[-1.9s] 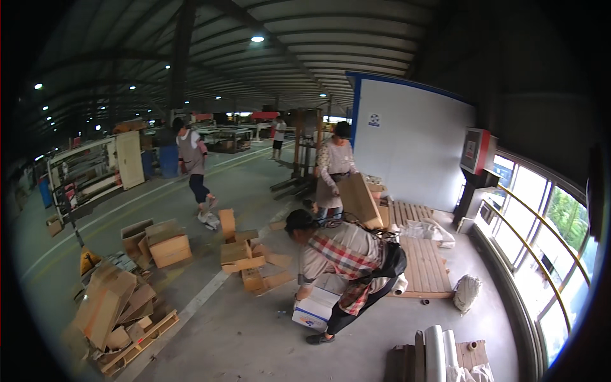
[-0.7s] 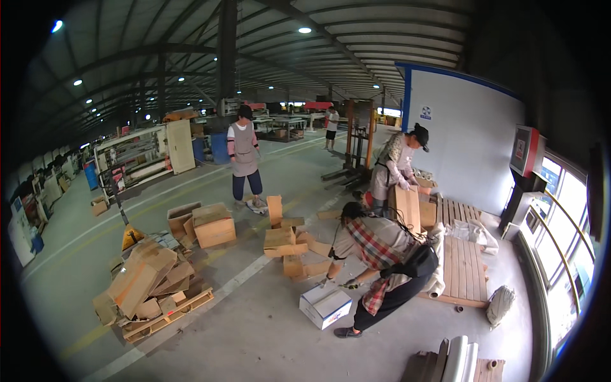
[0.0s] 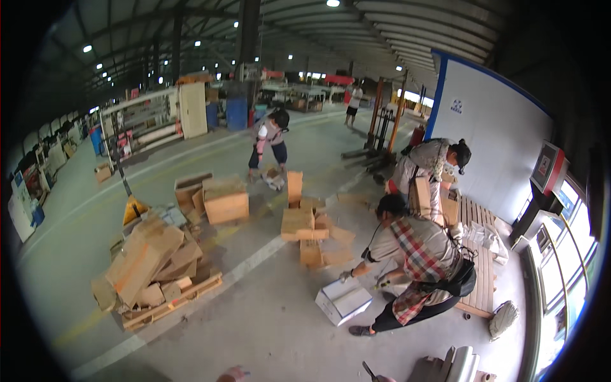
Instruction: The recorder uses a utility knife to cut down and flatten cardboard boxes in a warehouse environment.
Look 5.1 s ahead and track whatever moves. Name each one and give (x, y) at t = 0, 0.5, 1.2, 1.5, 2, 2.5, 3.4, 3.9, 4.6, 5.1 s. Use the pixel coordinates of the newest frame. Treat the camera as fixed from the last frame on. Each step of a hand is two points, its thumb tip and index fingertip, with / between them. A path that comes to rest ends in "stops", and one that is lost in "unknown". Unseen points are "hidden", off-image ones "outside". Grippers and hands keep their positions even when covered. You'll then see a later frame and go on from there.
yellow-handled knife: (369, 371) (351, 345) (327, 309) (357, 331) (343, 342) (358, 359) outside outside (489, 312) (512, 309)
left hand: (253, 374)/(249, 365) (259, 357)/(253, 354) (253, 344)/(246, 341) (247, 319)/(250, 322) (240, 296)/(239, 292) (273, 322)/(271, 316) (301, 328)/(303, 323) (382, 304)/(381, 301) (421, 291)/(413, 290) (476, 253)/(471, 253)
right hand: outside (383, 360)/(382, 362) (336, 314)/(336, 315) (360, 337)/(362, 341) (345, 350)/(342, 352) outside outside outside (487, 317)/(486, 319) (511, 312)/(510, 314)

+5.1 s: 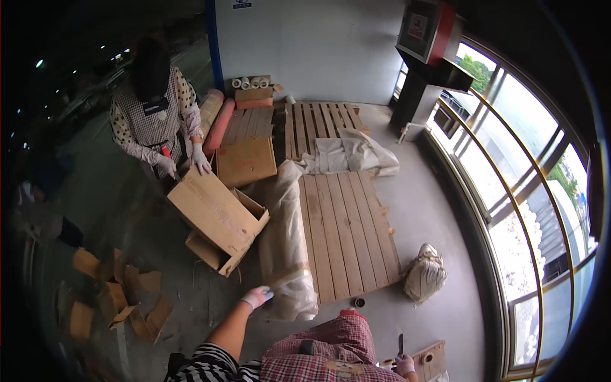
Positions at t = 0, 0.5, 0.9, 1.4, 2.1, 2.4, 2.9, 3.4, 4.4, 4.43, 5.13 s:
yellow-handled knife: (401, 348) (417, 231) (397, 207) (400, 157) (346, 110) (331, 113) (312, 90) (313, 101) (311, 104) (311, 103) hidden
brown cardboard box with green and red print: (246, 161) (246, 161) (246, 161) (246, 161) (246, 161) (246, 161) (246, 161) (252, 156) (260, 159) (260, 154) (264, 109)
left hand: (273, 293)/(270, 289) (316, 261)/(307, 259) (309, 270)/(303, 273) (301, 184)/(296, 190) (317, 194)/(315, 204) (312, 182)/(307, 188) (277, 150)/(274, 155) (274, 131)/(266, 134) (254, 138)/(254, 139) (255, 133)/(254, 135) (264, 73)/(260, 75)
right hand: (396, 358)/(397, 357) (419, 241)/(420, 241) (403, 214)/(403, 217) (404, 164)/(405, 167) (352, 111)/(353, 113) (338, 113)/(339, 115) (313, 92)/(315, 94) (315, 101)/(317, 102) (314, 104)/(314, 106) (313, 104)/(314, 106) (290, 97)/(290, 104)

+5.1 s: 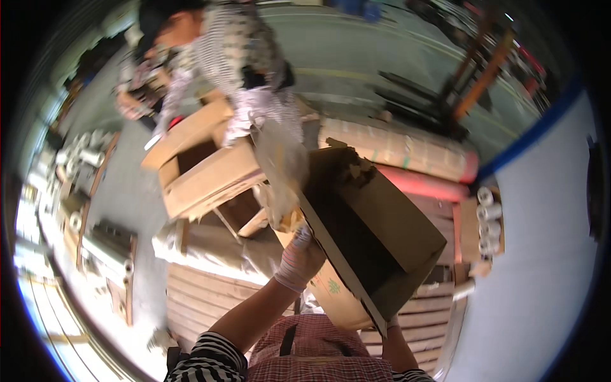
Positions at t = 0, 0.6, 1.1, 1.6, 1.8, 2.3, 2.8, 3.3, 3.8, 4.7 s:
yellow-handled knife: hidden hidden hidden (168, 281) (166, 285) (163, 273) (190, 291) (184, 297) (180, 285) (179, 283)
brown cardboard box with green and red print: (355, 239) (252, 261) (186, 258) (163, 290) (154, 286) (153, 282) (169, 307) stops
left hand: (304, 229)/(319, 219) (150, 302)/(155, 291) (144, 305)/(143, 299) (138, 301)/(136, 304) (149, 296)/(144, 294) (140, 271)/(136, 265) (173, 316)/(162, 307) (177, 319)/(163, 312) (176, 318)/(164, 312) (161, 284)/(160, 284)
right hand: (390, 290)/(382, 288) (341, 246)/(321, 246) (166, 243)/(163, 242) (162, 287)/(165, 278) (167, 289)/(170, 283) (161, 279)/(165, 277) (190, 296)/(194, 296) (185, 299)/(189, 300) (181, 289)/(186, 290) (180, 287)/(183, 288)

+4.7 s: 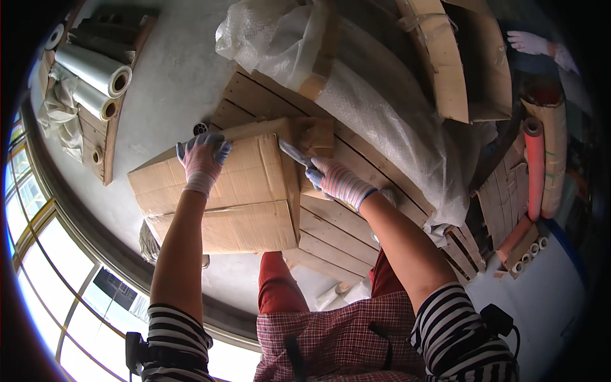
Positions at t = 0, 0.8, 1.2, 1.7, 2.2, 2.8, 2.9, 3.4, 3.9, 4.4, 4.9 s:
yellow-handled knife: (301, 158) (312, 245) (317, 238) (338, 249) (330, 210) (324, 196) (284, 185) (241, 178) (229, 187) (242, 175) (237, 185)
brown cardboard box with green and red print: (224, 191) (224, 192) (232, 196) (218, 201) (224, 217) (303, 233) (305, 230) (293, 224) (287, 219) stops
left hand: (228, 144)/(220, 138) (231, 145)/(220, 137) (163, 167)/(142, 162) (195, 211)/(180, 197) (163, 213)/(149, 209) (250, 209)/(235, 198) (253, 207)/(238, 199) (257, 214)/(225, 200) (259, 215)/(232, 205) (254, 215)/(228, 209) (256, 215)/(229, 210)
right hand: (308, 173)/(313, 175) (321, 251)/(324, 247) (318, 245)/(325, 239) (341, 268)/(343, 263) (334, 240)/(334, 208) (337, 204)/(336, 195) (297, 186)/(298, 176) (248, 169)/(247, 168) (231, 177)/(234, 175) (245, 161)/(250, 160) (238, 175)/(242, 173)

